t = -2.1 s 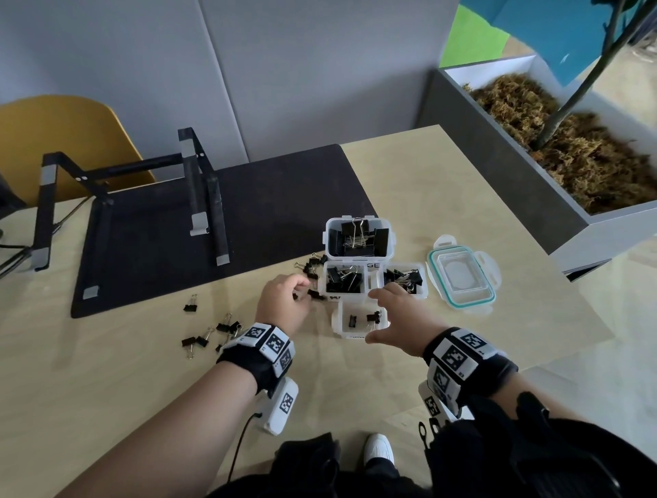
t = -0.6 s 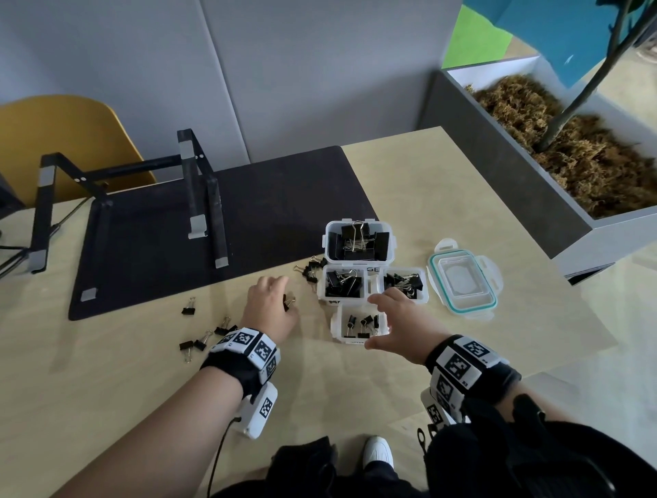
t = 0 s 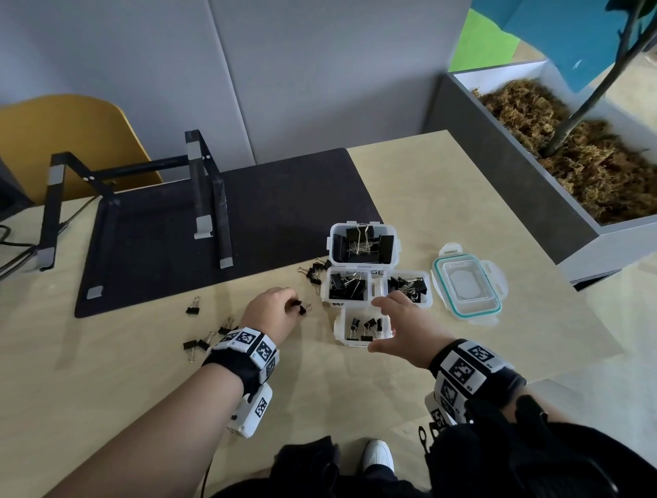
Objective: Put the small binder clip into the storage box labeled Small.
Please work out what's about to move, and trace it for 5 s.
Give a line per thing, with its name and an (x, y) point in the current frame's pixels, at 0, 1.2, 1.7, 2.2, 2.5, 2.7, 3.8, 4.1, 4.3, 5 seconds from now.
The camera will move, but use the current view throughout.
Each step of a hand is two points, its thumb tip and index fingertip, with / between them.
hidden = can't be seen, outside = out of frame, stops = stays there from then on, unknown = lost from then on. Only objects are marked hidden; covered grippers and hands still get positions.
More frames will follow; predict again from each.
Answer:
small black binder clip: (302, 309) (340, 309) hidden hidden hidden hidden hidden hidden hidden hidden
small black binder clip: hidden hidden (311, 278) (354, 304) hidden hidden hidden hidden hidden hidden
small black binder clip: hidden hidden hidden hidden hidden hidden hidden (313, 284) (314, 300) (318, 317)
left hand: (296, 303)/(297, 300) (341, 314)/(342, 303) (308, 281)/(314, 269) (349, 300)/(351, 299) (312, 274)/(311, 268) (311, 276)/(311, 268) (310, 281)/(321, 266) (308, 286)/(319, 281) (305, 293)/(312, 293) (316, 318)/(315, 314)

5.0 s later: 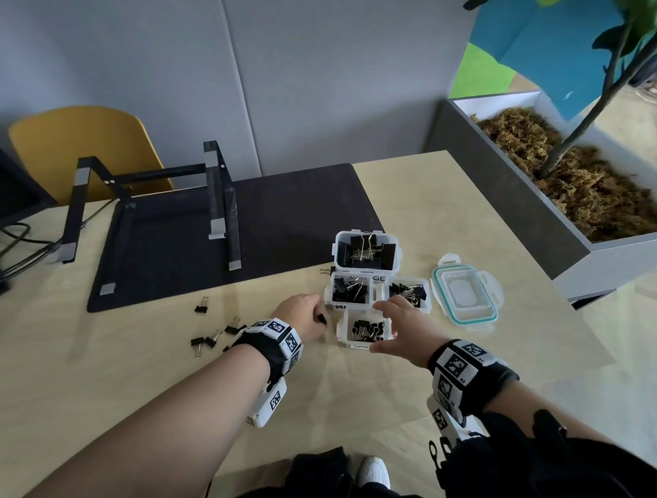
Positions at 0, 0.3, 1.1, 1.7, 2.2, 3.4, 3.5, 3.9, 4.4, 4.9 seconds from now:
small black binder clip: (210, 342) (210, 342) (210, 342) (210, 342) (210, 342) (214, 342) (216, 341) (238, 331) (332, 322) hidden
small black binder clip: hidden hidden hidden hidden (244, 345) (255, 342) (255, 342) (284, 332) (375, 325) hidden
small black binder clip: (321, 319) (339, 311) hidden hidden hidden hidden hidden hidden hidden hidden
small black binder clip: (330, 270) (330, 270) (328, 271) (336, 288) hidden hidden hidden hidden hidden hidden
left hand: (320, 320)/(319, 316) (331, 319)/(333, 314) (325, 269)/(332, 270) (339, 293)/(338, 287) (341, 318)/(346, 304) (213, 342)/(221, 327) (213, 341)/(223, 326) (245, 334)/(246, 311) (335, 325)/(344, 302) (305, 322)/(311, 298)
right hand: (366, 345)/(371, 302) (367, 345)/(370, 302) (366, 344)/(369, 303) (366, 344)/(370, 302) (365, 346)/(371, 305) (258, 341)/(255, 336) (259, 339)/(258, 335) (281, 336)/(280, 319) (372, 332)/(369, 316) (351, 325)/(345, 311)

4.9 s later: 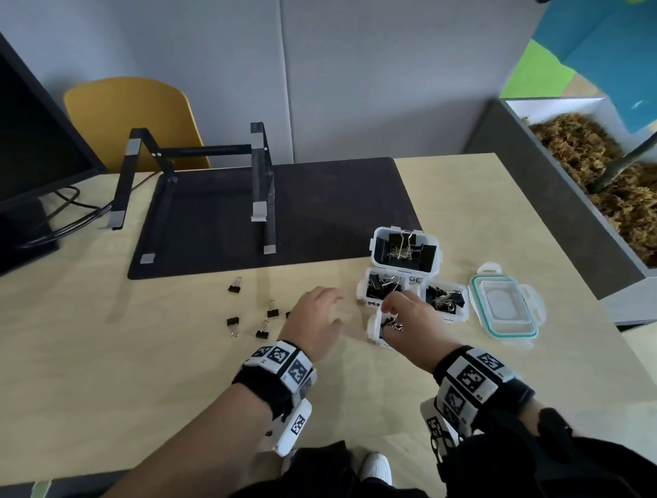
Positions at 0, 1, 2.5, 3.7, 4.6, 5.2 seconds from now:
small black binder clip: (233, 321) (233, 321) hidden (265, 322) (351, 311) hidden
small black binder clip: (273, 313) (273, 313) (273, 313) (301, 336) (394, 312) hidden
small black binder clip: (262, 334) (273, 326) hidden hidden hidden hidden
left hand: (339, 315)/(346, 291) (271, 329)/(278, 302) (251, 319)/(253, 302) (265, 325)/(272, 317) (347, 313)/(355, 312) (382, 308)/(383, 295)
right hand: (386, 324)/(381, 308) (302, 319)/(303, 313) (302, 324)/(294, 307) (307, 338)/(300, 327) (392, 315)/(390, 306) (407, 343)/(411, 304)

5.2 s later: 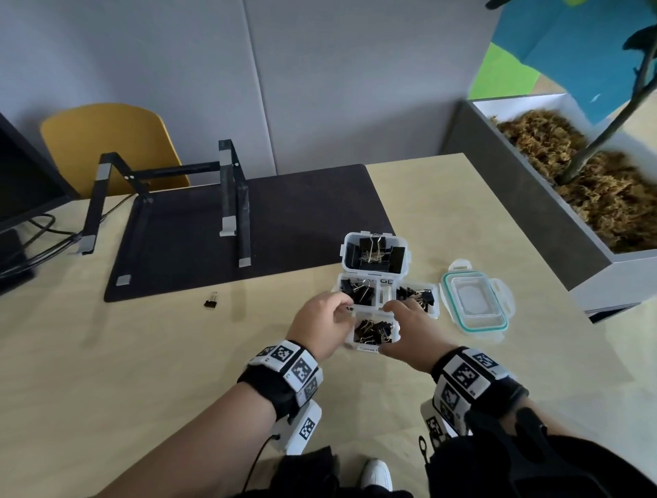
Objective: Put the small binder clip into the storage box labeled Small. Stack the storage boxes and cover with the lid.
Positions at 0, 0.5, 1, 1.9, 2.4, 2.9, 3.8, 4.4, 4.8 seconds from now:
clear storage box labeled Medium: (416, 299) (416, 299) (416, 299) (416, 299) (411, 302) (416, 279) (344, 286) stops
clear storage box with bold MEDIUM label: (358, 292) (358, 292) (358, 292) (358, 292) (358, 292) (358, 295) (348, 308) stops
small black binder clip: (209, 303) (237, 308) (265, 314) hidden hidden hidden hidden hidden hidden
left hand: (351, 312)/(353, 299) (226, 308)/(206, 300) (270, 315)/(268, 311) (343, 298)/(349, 281) (354, 319)/(345, 314) (337, 304)/(338, 275) (336, 316)/(334, 291) stops
right hand: (378, 345)/(382, 306) (376, 344)/(380, 307) (376, 344)/(380, 306) (418, 295)/(413, 277) (420, 313)/(418, 293) (417, 300)/(418, 252) (346, 301)/(345, 262) (342, 303)/(344, 267) (341, 302)/(340, 264)

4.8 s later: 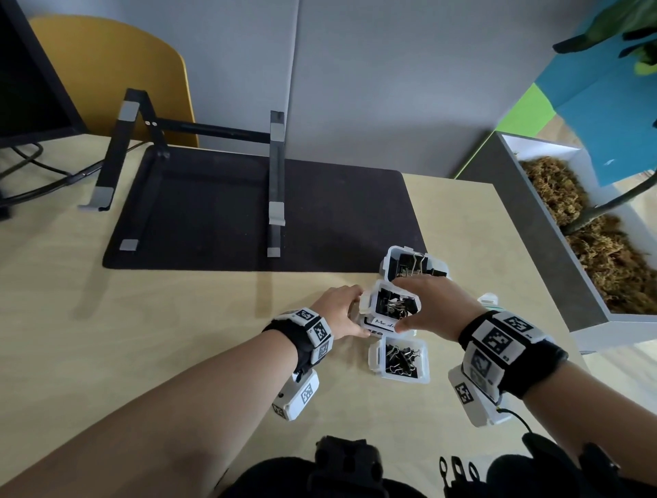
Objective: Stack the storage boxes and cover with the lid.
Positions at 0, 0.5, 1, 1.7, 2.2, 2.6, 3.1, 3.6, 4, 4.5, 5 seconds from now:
left hand: (370, 332)/(365, 303) (359, 312)/(364, 284) (357, 328)/(365, 284) (364, 328)/(361, 287) (361, 314)/(368, 299) (358, 310)/(363, 297) (344, 290)/(355, 280) (393, 314)/(397, 276) (394, 311)/(402, 296) stops
right hand: (393, 323)/(391, 280) (390, 320)/(384, 288) (394, 317)/(398, 281) (387, 323)/(386, 282) (385, 322)/(384, 282) (385, 322)/(385, 285) (385, 320)/(388, 272) (402, 301)/(411, 302) (405, 302)/(409, 306) (401, 299)/(418, 310) (402, 302)/(411, 309)

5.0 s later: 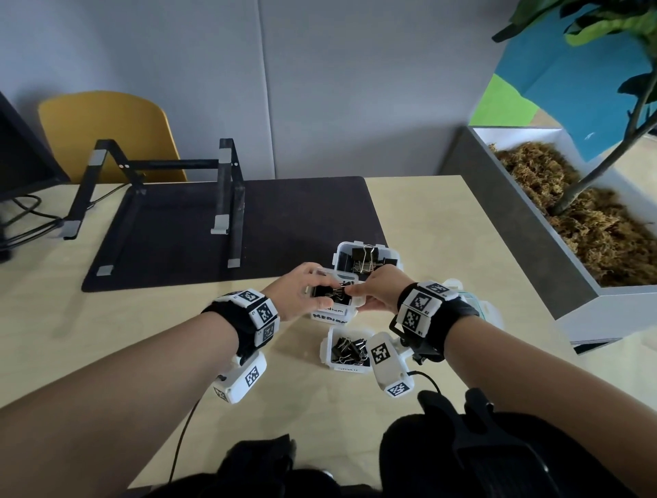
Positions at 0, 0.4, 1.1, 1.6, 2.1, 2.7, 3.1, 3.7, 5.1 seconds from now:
clear storage box labeled Small: (349, 350) (349, 350) (348, 352) (353, 285) (334, 279) stops
clear storage box labeled Medium: (334, 292) (334, 292) (333, 292) (329, 300) (333, 308) stops
left hand: (332, 301)/(343, 284) (332, 304)/(341, 283) (336, 307)/(328, 266) (327, 316)/(329, 280) (324, 316)/(331, 287) (322, 314)/(329, 286) (298, 292)/(312, 280) (287, 285)/(309, 271) (338, 281)/(335, 245)
right hand: (344, 292)/(355, 299) (357, 295)/(359, 298) (358, 375)/(349, 330) (362, 311)/(352, 269) (341, 299)/(331, 251) (338, 300)/(332, 260) (340, 301)/(330, 255) (340, 300)/(330, 251) (343, 272)/(349, 261)

